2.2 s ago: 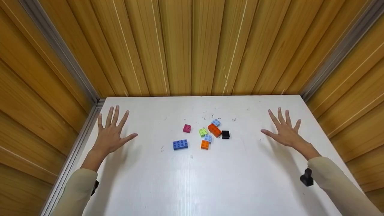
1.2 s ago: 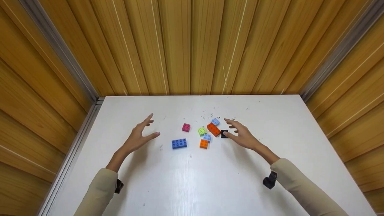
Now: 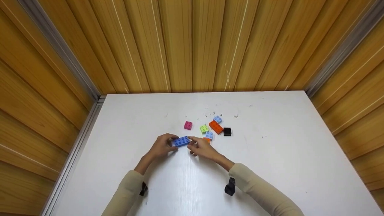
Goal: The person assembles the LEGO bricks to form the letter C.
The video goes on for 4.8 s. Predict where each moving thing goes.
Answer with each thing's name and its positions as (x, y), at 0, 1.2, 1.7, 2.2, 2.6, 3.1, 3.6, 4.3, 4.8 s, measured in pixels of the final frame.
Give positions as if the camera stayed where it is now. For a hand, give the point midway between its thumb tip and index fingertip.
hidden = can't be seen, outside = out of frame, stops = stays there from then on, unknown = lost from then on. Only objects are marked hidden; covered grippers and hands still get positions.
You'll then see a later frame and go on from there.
long blue LEGO brick: (181, 142) (203, 157) stops
black LEGO brick: (227, 131) (227, 131) (227, 131) (227, 131) (227, 133) (228, 144) (217, 153) (213, 155) (213, 156)
left hand: (181, 145) (202, 159) (204, 160) stops
right hand: (191, 144) (213, 159) (217, 155) (230, 134) (230, 135) (230, 147) (219, 155) (214, 158) (214, 160)

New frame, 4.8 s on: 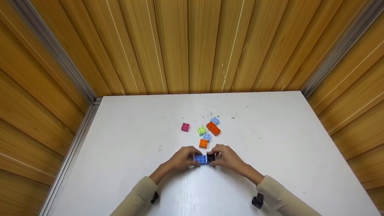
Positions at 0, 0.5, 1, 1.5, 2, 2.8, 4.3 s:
light blue LEGO brick: (206, 137) (206, 137) (207, 137) (208, 137) (202, 140) (194, 156) (194, 157)
left hand: (205, 162) (205, 147) (212, 139) (212, 139) (206, 141) (197, 158) (199, 159)

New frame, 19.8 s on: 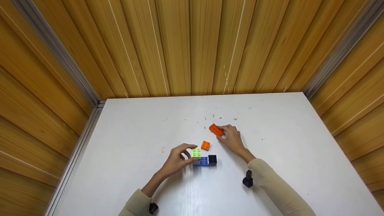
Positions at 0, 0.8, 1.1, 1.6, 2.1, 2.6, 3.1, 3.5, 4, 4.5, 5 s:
long blue LEGO brick: (203, 162) (203, 162) (203, 162) (203, 162) (203, 162) (203, 162) (203, 162) (203, 162) (204, 163) (188, 159) (181, 158)
black LEGO brick: (212, 160) (212, 160) (212, 160) (212, 160) (212, 160) (212, 160) (212, 160) (212, 160) (213, 162) (196, 157) (189, 156)
lime green LEGO brick: (196, 153) (196, 153) (196, 153) (197, 154) (195, 155) (195, 153) (195, 154) (195, 154) (194, 153) (179, 150) (170, 149)
long red-orange LEGO brick: (216, 130) (223, 135) (217, 139) (206, 147) (203, 151) (205, 151) (205, 151) (206, 151) (205, 152) (190, 149) (181, 147)
left hand: (201, 155) (201, 156) (201, 157) (199, 156) (199, 156) (199, 156) (199, 157) (200, 157) (200, 156) (183, 153) (179, 150)
right hand: (221, 134) (228, 138) (222, 142) (211, 150) (208, 155) (209, 155) (209, 156) (209, 157) (208, 157) (210, 149) (215, 148)

